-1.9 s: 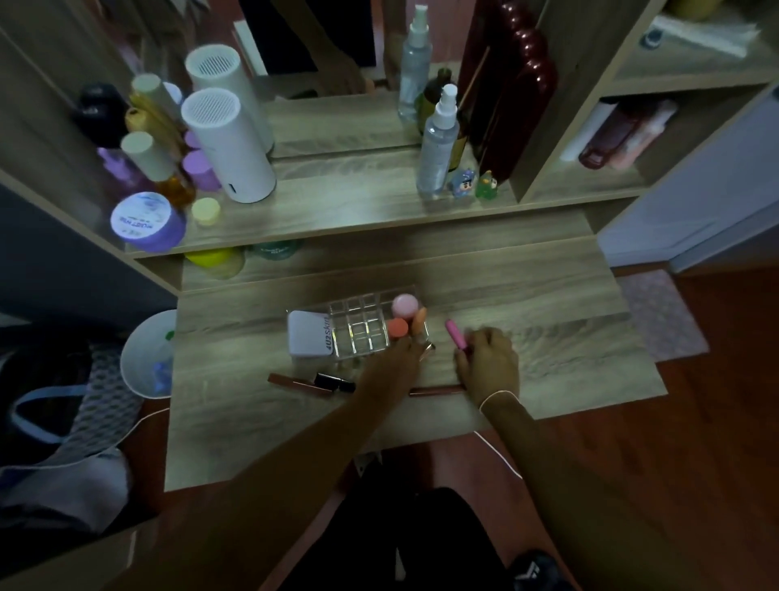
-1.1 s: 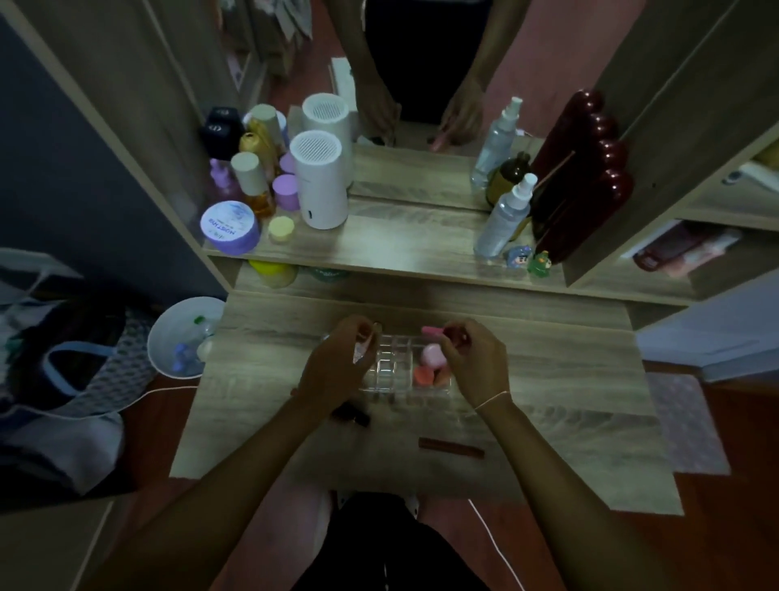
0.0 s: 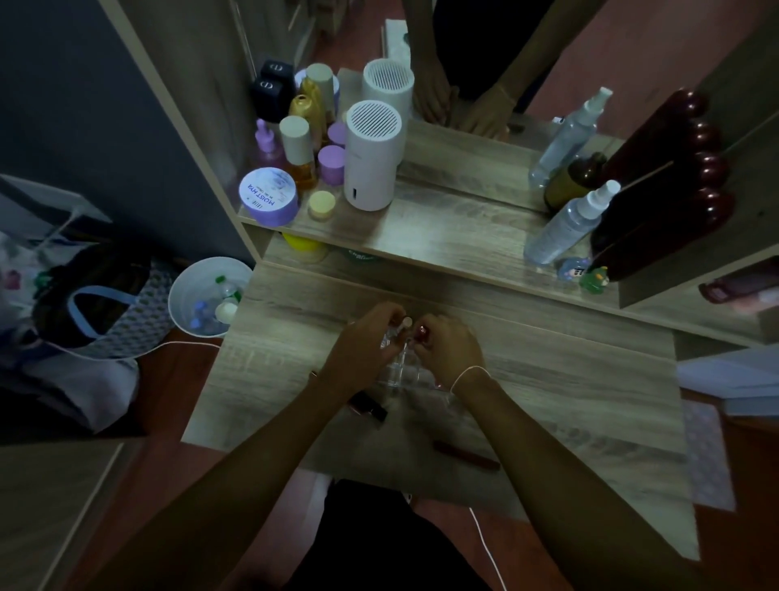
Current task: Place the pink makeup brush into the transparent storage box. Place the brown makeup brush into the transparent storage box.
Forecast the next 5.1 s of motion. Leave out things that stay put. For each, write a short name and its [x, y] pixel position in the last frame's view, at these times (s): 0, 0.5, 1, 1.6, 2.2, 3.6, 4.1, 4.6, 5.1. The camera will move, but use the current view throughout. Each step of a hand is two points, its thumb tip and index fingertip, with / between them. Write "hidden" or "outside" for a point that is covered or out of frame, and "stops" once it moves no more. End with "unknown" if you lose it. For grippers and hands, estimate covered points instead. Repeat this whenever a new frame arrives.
slim brown makeup stick: [466, 455] [466, 455] [466, 455] [466, 455] [454, 448] [472, 344] [460, 341] [445, 340] [439, 341]
reddish-brown glossy makeup tube: [355, 409] hidden hidden [350, 410] [341, 417] [389, 370] [389, 340] [383, 346] [390, 354]
left hand: [409, 334]/[405, 317] [402, 338]/[401, 322] [397, 343]/[391, 324] [334, 398]/[340, 380] [317, 410]/[324, 394] [400, 355]/[403, 332] [395, 352]/[391, 328] [397, 351]/[396, 337] [401, 359]/[404, 352]
right hand: [415, 343]/[418, 338] [418, 344]/[421, 339] [422, 348]/[429, 330] [459, 423]/[457, 409] [465, 461]/[464, 443] [462, 341]/[462, 339] [451, 340]/[453, 329] [439, 344]/[438, 336] [433, 348]/[434, 340]

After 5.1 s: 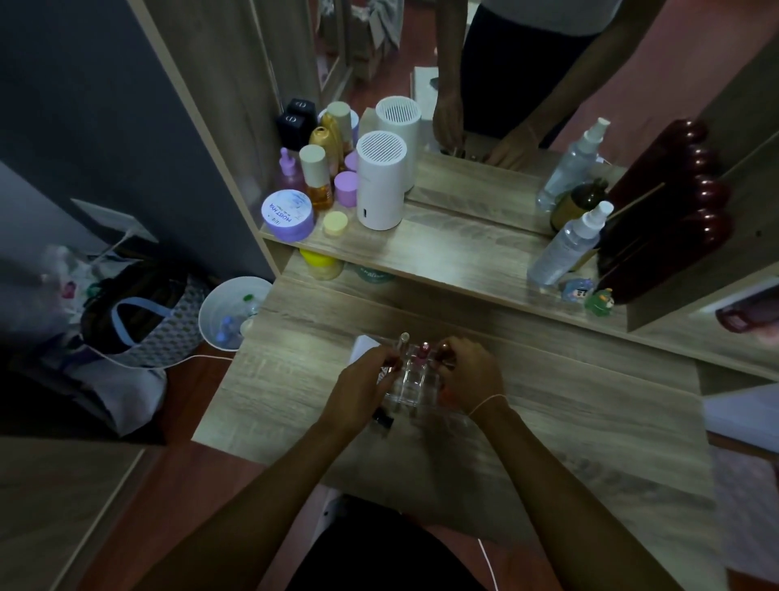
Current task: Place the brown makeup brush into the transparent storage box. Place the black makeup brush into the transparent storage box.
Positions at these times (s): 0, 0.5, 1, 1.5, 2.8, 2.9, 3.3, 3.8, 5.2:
short black makeup tube: [382, 419] [382, 419] [382, 419] [374, 410] [442, 367] [441, 367] [445, 370] [446, 366] [453, 365]
left hand: [402, 372]/[405, 364] [403, 372]/[402, 362] [376, 375]/[371, 353] [321, 411]/[325, 378] [333, 428]/[337, 393] [332, 429]/[336, 393] [334, 429]/[338, 389] [335, 421]/[339, 382] [337, 428]/[338, 387]
right hand: [436, 364]/[438, 356] [437, 368]/[437, 357] [437, 370]/[449, 342] [365, 422]/[363, 406] [415, 386]/[417, 370] [416, 386]/[417, 366] [415, 383]/[416, 367] [415, 385]/[417, 369] [409, 400]/[417, 371]

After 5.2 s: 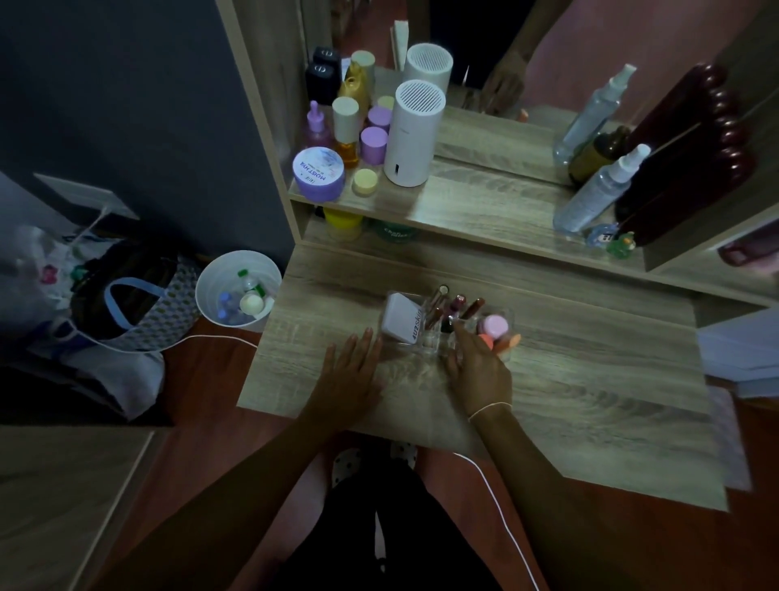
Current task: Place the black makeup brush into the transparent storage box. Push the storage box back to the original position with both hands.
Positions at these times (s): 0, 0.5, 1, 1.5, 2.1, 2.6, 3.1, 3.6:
transparent storage box: [446, 328] [446, 328] [446, 328] [446, 328] [521, 334] [582, 333] [601, 327] [596, 327]
left hand: [381, 382]/[373, 346] [398, 384]/[379, 342] [401, 383]/[383, 344] [402, 387]/[390, 342] [473, 391]/[453, 344] [537, 390]/[517, 341] [565, 383]/[542, 334] [564, 380]/[543, 332]
right hand: [450, 349]/[455, 322] [470, 389]/[510, 363] [468, 387]/[506, 359] [478, 386]/[514, 359] [540, 390]/[576, 367] [602, 388]/[634, 365] [624, 383]/[655, 358] [623, 382]/[654, 357]

